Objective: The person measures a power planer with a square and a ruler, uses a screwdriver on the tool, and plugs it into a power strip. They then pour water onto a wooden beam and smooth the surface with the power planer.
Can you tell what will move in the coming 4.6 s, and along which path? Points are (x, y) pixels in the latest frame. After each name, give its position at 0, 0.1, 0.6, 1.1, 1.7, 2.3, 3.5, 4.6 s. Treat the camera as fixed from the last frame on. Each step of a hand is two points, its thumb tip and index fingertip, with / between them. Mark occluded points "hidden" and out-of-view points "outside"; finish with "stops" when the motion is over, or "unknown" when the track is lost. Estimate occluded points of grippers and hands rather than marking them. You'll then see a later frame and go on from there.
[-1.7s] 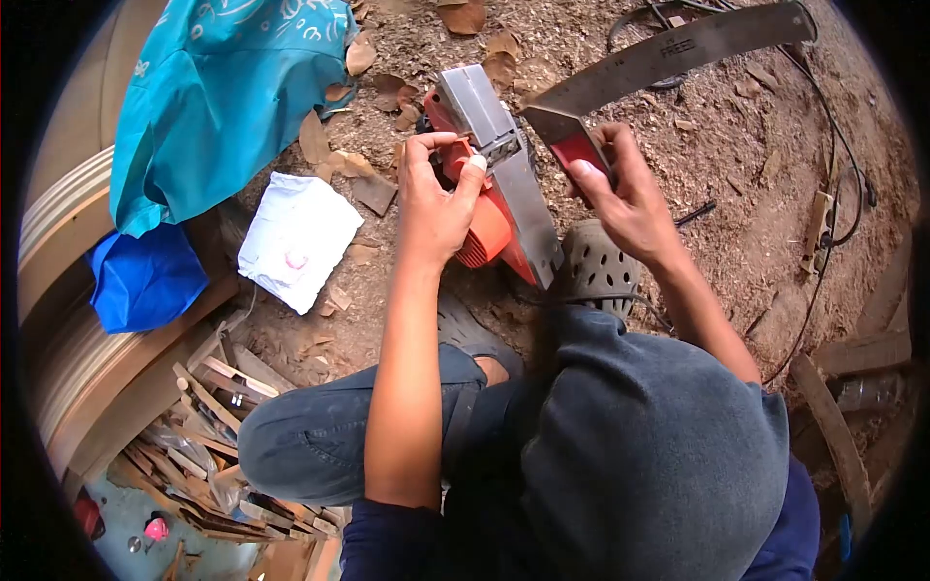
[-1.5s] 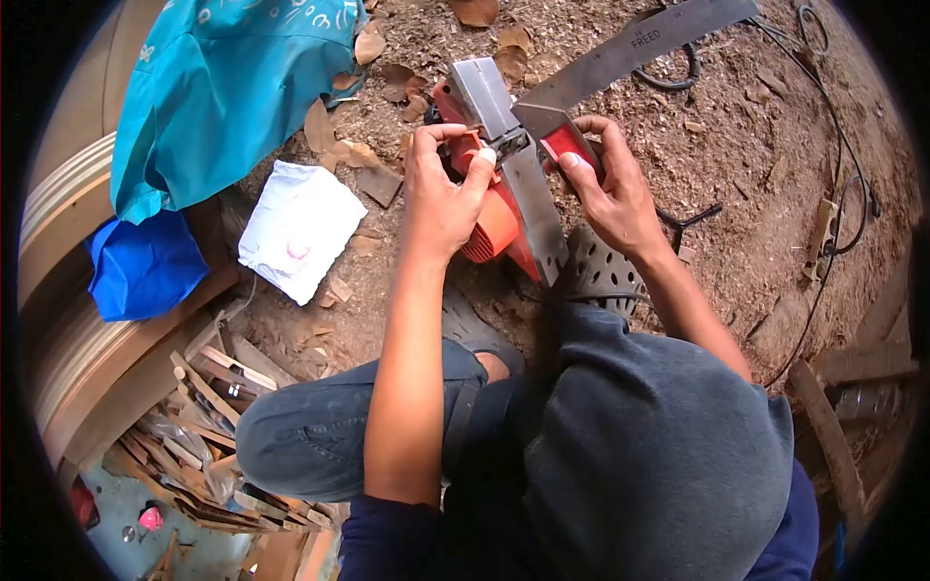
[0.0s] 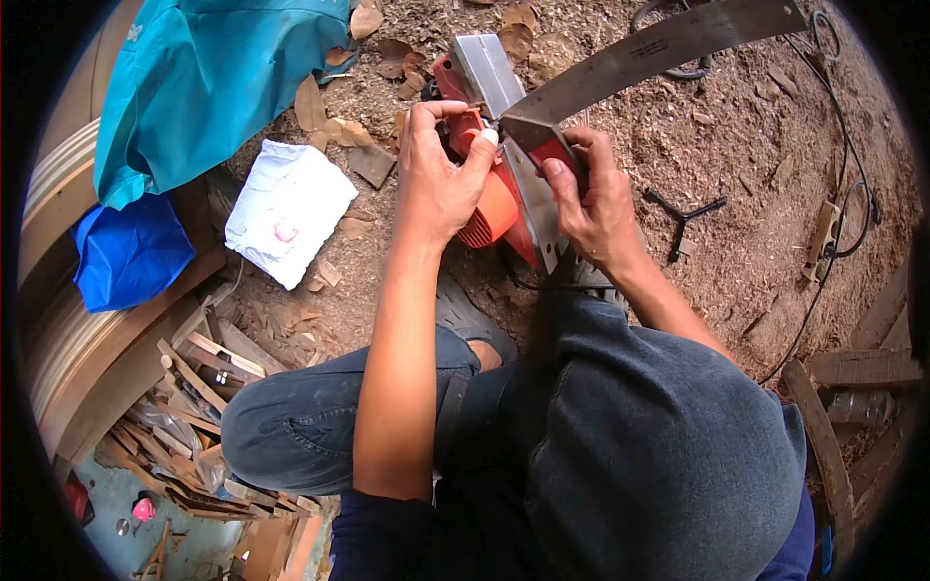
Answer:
orange and silver power planer: (503, 157) (504, 156) (505, 157) (504, 156) (504, 156) (505, 155) (506, 159) (491, 140)
steel try square with red handle: (603, 76) (605, 79) (612, 87) (607, 82) (608, 80) (613, 84) (610, 79) (577, 118)
right hand: (551, 164)/(563, 136) (545, 167)/(560, 138) (550, 165)/(565, 138) (547, 167)/(561, 139) (551, 167)/(563, 140) (551, 169)/(564, 140) (549, 169)/(563, 140) (653, 243)/(653, 176)

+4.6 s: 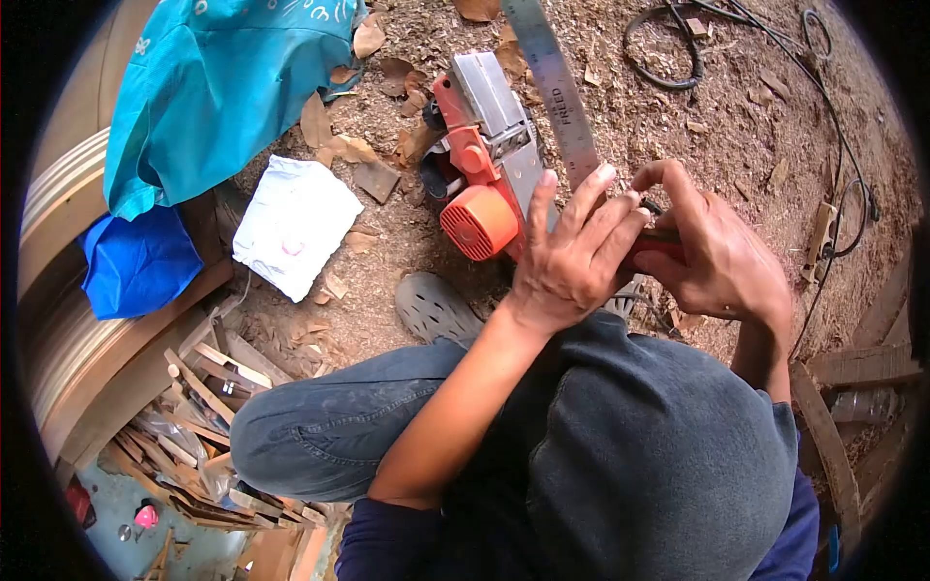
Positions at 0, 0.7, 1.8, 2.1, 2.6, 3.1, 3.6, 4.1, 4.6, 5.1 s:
steel try square with red handle: (571, 134) (538, 153) (531, 159) (531, 160) (530, 157) (532, 158) (530, 156) (544, 148) stops
left hand: (636, 265)/(638, 206) (593, 278)/(608, 226) (588, 274)/(598, 229) (589, 272)/(594, 231) (586, 272)/(597, 226) (588, 273)/(599, 227) (587, 271)/(596, 223) (591, 259)/(602, 220) (600, 255)/(597, 213) (602, 257)/(597, 217)
right hand: (647, 251)/(644, 187) (536, 114)/(545, 133) (532, 126)/(542, 133) (532, 133)/(540, 134) (529, 121)/(540, 131) (532, 127)/(541, 130) (530, 125)/(540, 129) (538, 121)/(542, 127) stops

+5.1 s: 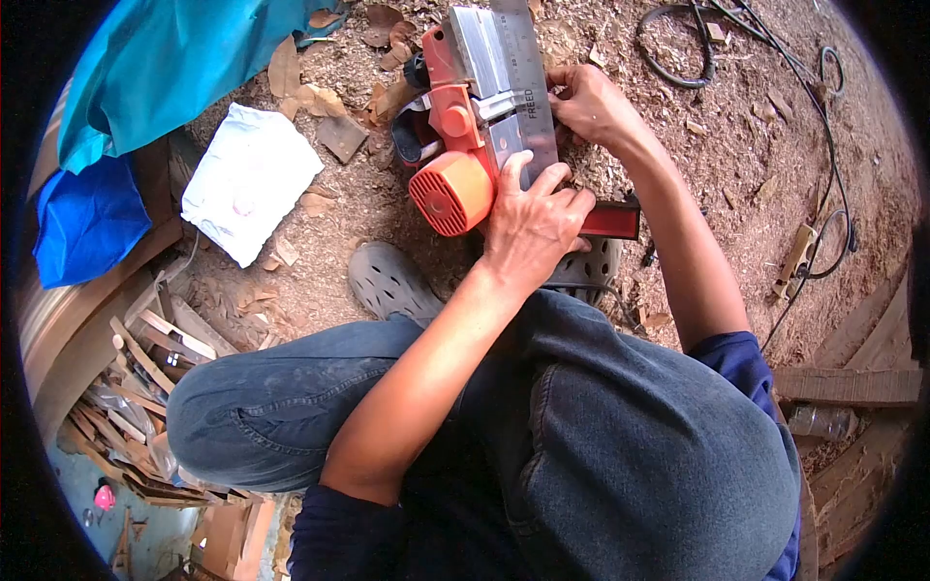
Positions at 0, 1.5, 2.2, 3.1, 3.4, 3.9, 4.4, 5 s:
orange and silver power planer: (474, 123) (516, 117) (495, 131) stops
steel try square with red handle: (535, 119) (668, 70) (642, 105) (639, 99) (639, 98) (640, 100) (634, 97) (632, 98)
left hand: (581, 245)/(582, 203) (543, 155)/(531, 66) (483, 109)/(458, 82) stops
right hand: (535, 99)/(535, 94) (643, 172)/(640, 157) (550, 90)/(558, 91) (541, 84)/(556, 85) (547, 85)/(555, 82) (550, 85)/(557, 83) (521, 97)/(527, 88) (520, 96)/(526, 84)

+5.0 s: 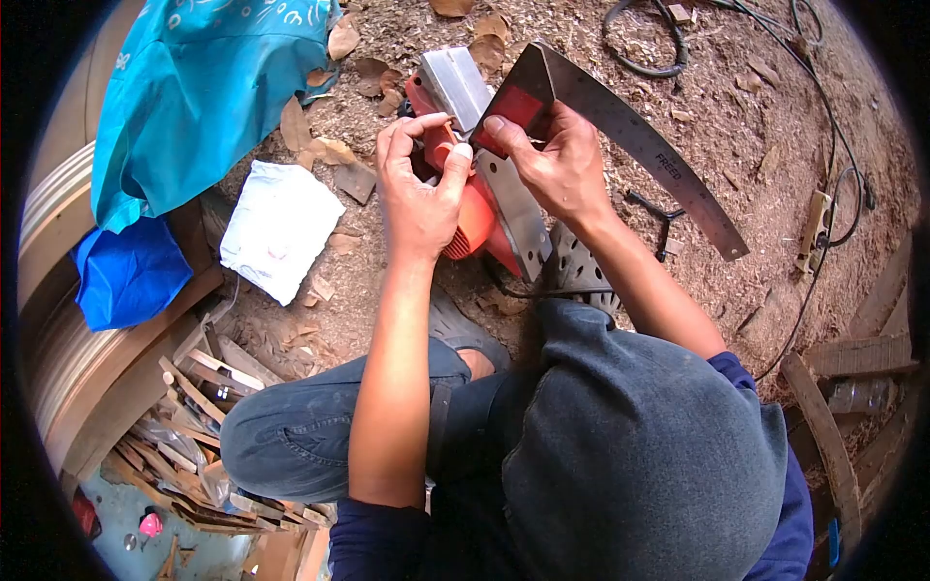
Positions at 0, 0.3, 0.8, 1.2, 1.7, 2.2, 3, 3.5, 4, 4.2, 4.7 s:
orange and silver power planer: (478, 163) (479, 162) (478, 162) (478, 162) (459, 153) stops
steel try square with red handle: (599, 103) (600, 102) (599, 101) (606, 101) (503, 103) (513, 134) (503, 153) stops
left hand: (466, 149)/(443, 122) (465, 148)/(442, 122) (464, 151)/(442, 122) (464, 149)/(443, 122) (607, 248)/(595, 170) (569, 263)/(594, 206) (565, 269)/(579, 217) stops
right hand: (493, 125)/(501, 112) (494, 124)/(503, 114) (493, 122)/(502, 110) (500, 122)/(510, 110) (621, 222)/(624, 206) (526, 115)/(535, 123) (511, 125)/(517, 125) stops

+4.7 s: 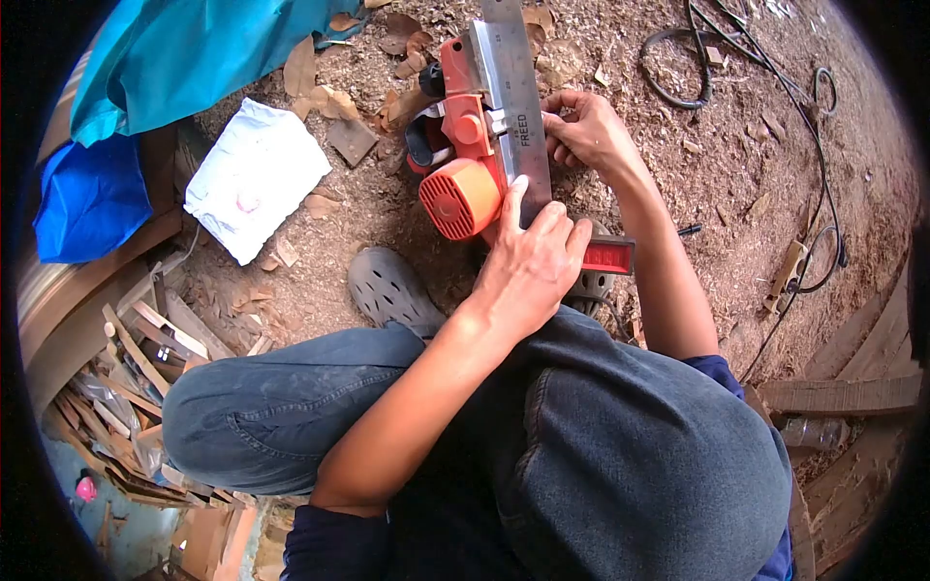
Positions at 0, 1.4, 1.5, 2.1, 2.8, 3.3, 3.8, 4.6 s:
left hand: (561, 263)/(581, 221) (563, 258)/(580, 221) (563, 257)/(581, 219) (562, 255)/(580, 216) (563, 255)/(579, 218) (565, 249)/(582, 216) stops

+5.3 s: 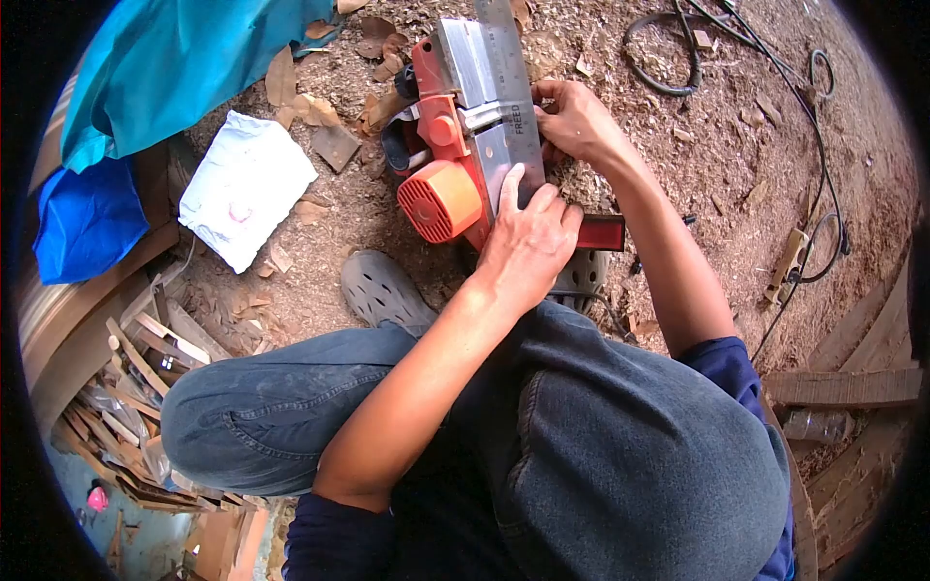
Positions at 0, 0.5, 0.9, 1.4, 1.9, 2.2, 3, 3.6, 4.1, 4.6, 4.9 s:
orange and silver power planer: (462, 132) (459, 131) (459, 131) (481, 141) (480, 143) (480, 144) (480, 143) (481, 142) (472, 81) (472, 81) (462, 132)
steel try square with red handle: (520, 134) (538, 121) (595, 85) (645, 109) (628, 106) (625, 105) (628, 104) (629, 103) (574, 74) (521, 111) (524, 126)
left hand: (555, 242)/(568, 214) (564, 230)/(575, 205) (596, 228)/(638, 178) (469, 124)/(445, 85) (469, 127)/(465, 116) (465, 127)/(463, 118) (466, 124)/(461, 118) (467, 128)/(465, 119) (567, 197)/(553, 122) (575, 247)/(614, 193) (570, 263)/(606, 215)
right hand: (523, 106)/(520, 107) (555, 103)/(556, 106) (607, 206)/(608, 197) (550, 109)/(558, 105) (533, 96)/(546, 101) (530, 97)/(544, 102) (530, 95)/(543, 97) (532, 93)/(546, 97) (612, 166)/(620, 157) (593, 116)/(596, 141) (521, 101)/(523, 98)

